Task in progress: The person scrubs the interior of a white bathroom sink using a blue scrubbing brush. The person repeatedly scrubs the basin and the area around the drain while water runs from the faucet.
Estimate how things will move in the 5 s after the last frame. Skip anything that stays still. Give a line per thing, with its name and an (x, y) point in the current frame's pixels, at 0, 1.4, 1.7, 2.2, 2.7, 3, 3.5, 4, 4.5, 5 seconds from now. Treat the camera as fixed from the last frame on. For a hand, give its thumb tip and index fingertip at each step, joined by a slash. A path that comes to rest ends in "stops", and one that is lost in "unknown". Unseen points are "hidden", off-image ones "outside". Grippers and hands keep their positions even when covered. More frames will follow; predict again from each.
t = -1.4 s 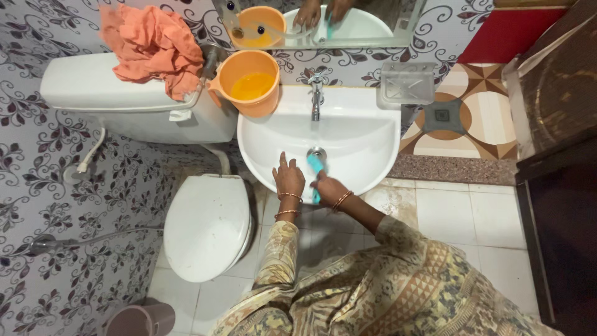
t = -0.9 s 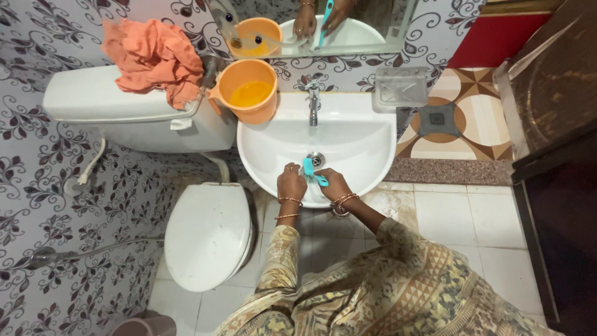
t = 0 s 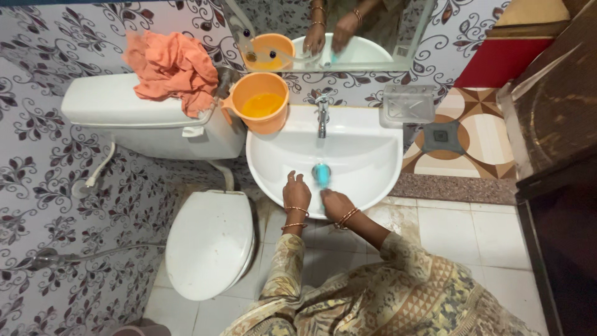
blue scrubbing brush: (324, 183) (327, 180) (323, 183) (328, 182) (319, 189) (327, 183) (311, 188) (318, 180) (325, 179) (299, 169)
left hand: (303, 182)/(301, 175) (302, 180)/(302, 176) (303, 182)/(302, 177) (302, 181)/(302, 176) (302, 180)/(302, 175) (302, 180)/(302, 174) (302, 179)/(302, 173) (319, 191)/(318, 175) (331, 185)/(322, 183) (312, 176)/(305, 170)
right hand: (329, 201)/(323, 194) (331, 199)/(326, 192) (328, 199)/(325, 194) (332, 201)/(326, 194) (328, 208)/(323, 198) (327, 201)/(323, 195) (324, 207)/(315, 198) (318, 194)/(317, 175) (353, 186)/(356, 177) (354, 188)/(360, 178)

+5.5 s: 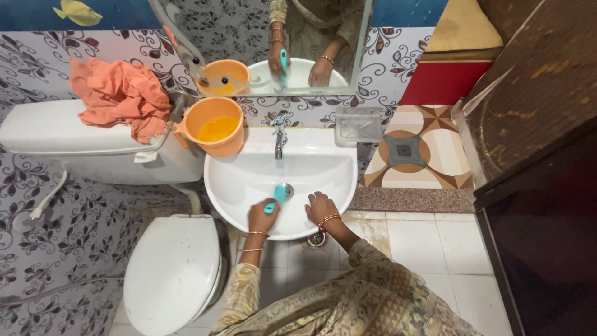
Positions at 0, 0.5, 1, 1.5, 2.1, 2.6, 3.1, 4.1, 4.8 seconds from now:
blue scrubbing brush: (276, 199) (282, 203) (282, 202) (255, 199) (288, 205) (290, 207) (267, 206) (277, 211) (259, 209)
left hand: (279, 206)/(276, 201) (282, 213)/(278, 206) (287, 211)/(284, 204) (272, 210)/(267, 203) (292, 218)/(289, 210) (293, 220)/(289, 214) (279, 218)/(275, 210) (285, 222)/(278, 215) (277, 216)/(270, 213)
right hand: (306, 207)/(311, 201) (306, 209)/(311, 203) (304, 207)/(308, 202) (304, 207)/(308, 201) (303, 207)/(307, 203) (303, 209)/(306, 205) (302, 209)/(304, 205) (299, 208)/(301, 205) (297, 209)/(297, 199)

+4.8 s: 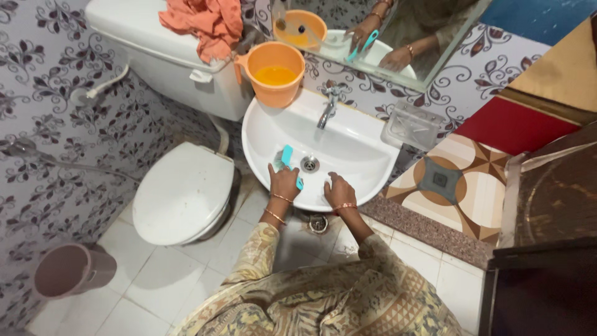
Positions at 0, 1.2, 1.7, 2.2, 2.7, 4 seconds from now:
blue scrubbing brush: (291, 166) (294, 171) (307, 171) (315, 170) (293, 171) (311, 171)
left hand: (305, 180)/(300, 175) (293, 164)/(290, 159) (290, 153)/(284, 150) (288, 150)/(281, 148) stops
right hand: (326, 182)/(330, 172) (299, 185)/(297, 172) (309, 185)/(306, 179) (312, 188)/(310, 175) (302, 193)/(295, 175) (316, 187)/(310, 178)

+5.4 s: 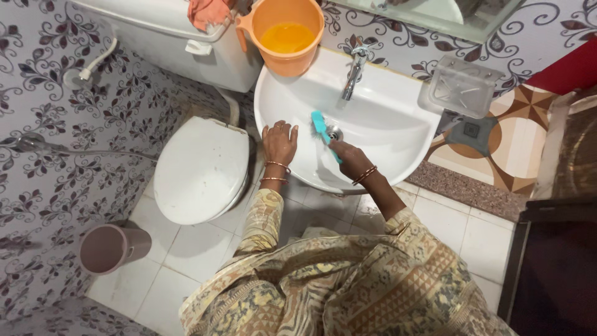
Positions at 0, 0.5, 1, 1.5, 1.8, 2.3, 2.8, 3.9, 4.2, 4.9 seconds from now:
blue scrubbing brush: (326, 137) (321, 154) (310, 145) (319, 150) (371, 155) (351, 169) (367, 173) (308, 136) (375, 148) (326, 169)
left hand: (296, 128)/(290, 127) (295, 127)/(289, 126) (293, 126)/(287, 122) (291, 124)/(279, 118) (291, 137)/(280, 128) (291, 137)/(281, 129) (292, 138)/(282, 130) (299, 137)/(295, 130) (299, 137)/(294, 130) (298, 142)/(293, 139)
right hand: (340, 156)/(329, 145) (340, 169)/(327, 158) (329, 168)/(317, 152) (328, 162)/(320, 151) (380, 167)/(369, 161) (374, 173)/(365, 166) (387, 189)/(372, 177) (317, 161)/(310, 145) (361, 169)/(361, 158) (327, 186)/(324, 178)

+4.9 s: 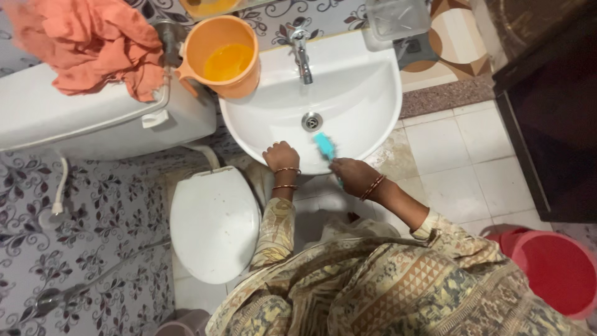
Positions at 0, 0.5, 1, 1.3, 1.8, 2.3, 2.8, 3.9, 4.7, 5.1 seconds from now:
blue scrubbing brush: (331, 159) (335, 145) (347, 123) (329, 136) (317, 136) (300, 143) (317, 133) (359, 132) (362, 118) (353, 129)
left hand: (290, 148)/(284, 148) (288, 150)/(284, 153) (292, 151)/(280, 141) (298, 154)/(289, 139) (295, 145)/(285, 135) (290, 146)/(286, 138) (288, 148)/(286, 142) (301, 146)/(292, 138) (334, 150)/(322, 152) (333, 152)/(322, 153)
right hand: (341, 172)/(334, 167) (343, 161)/(339, 156) (351, 149)/(344, 140) (338, 153)/(329, 147) (327, 154)/(314, 145) (322, 154)/(308, 143) (330, 151)/(314, 140) (361, 151)/(355, 145) (370, 137)/(361, 130) (367, 149)/(358, 137)

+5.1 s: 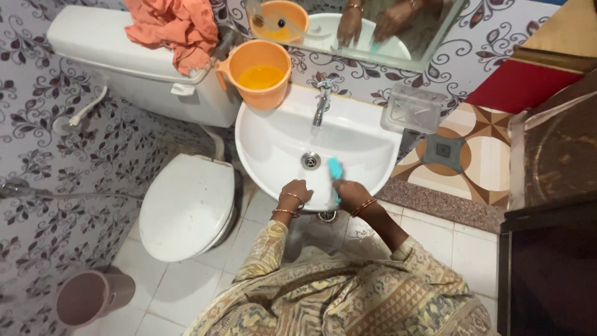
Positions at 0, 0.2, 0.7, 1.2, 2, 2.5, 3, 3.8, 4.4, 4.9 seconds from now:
blue scrubbing brush: (336, 178) (328, 182) (326, 179) (282, 173) (283, 155) (337, 174) (301, 183) (314, 166) (303, 161) (307, 168)
left hand: (312, 191)/(303, 188) (311, 192)/(303, 189) (283, 174)/(277, 166) (279, 162)/(276, 153) (270, 151)/(264, 138) (281, 167)/(275, 163) (281, 165)/(275, 159) (285, 169)/(280, 163) (305, 174)/(302, 165) (311, 180)/(309, 171)
right hand: (339, 201)/(337, 187) (336, 204)/(329, 192) (329, 197)/(320, 185) (293, 191)/(285, 179) (290, 175)/(283, 160) (334, 200)/(331, 183) (319, 200)/(305, 186) (316, 192)/(311, 175) (326, 191)/(332, 173) (337, 181)/(342, 167)

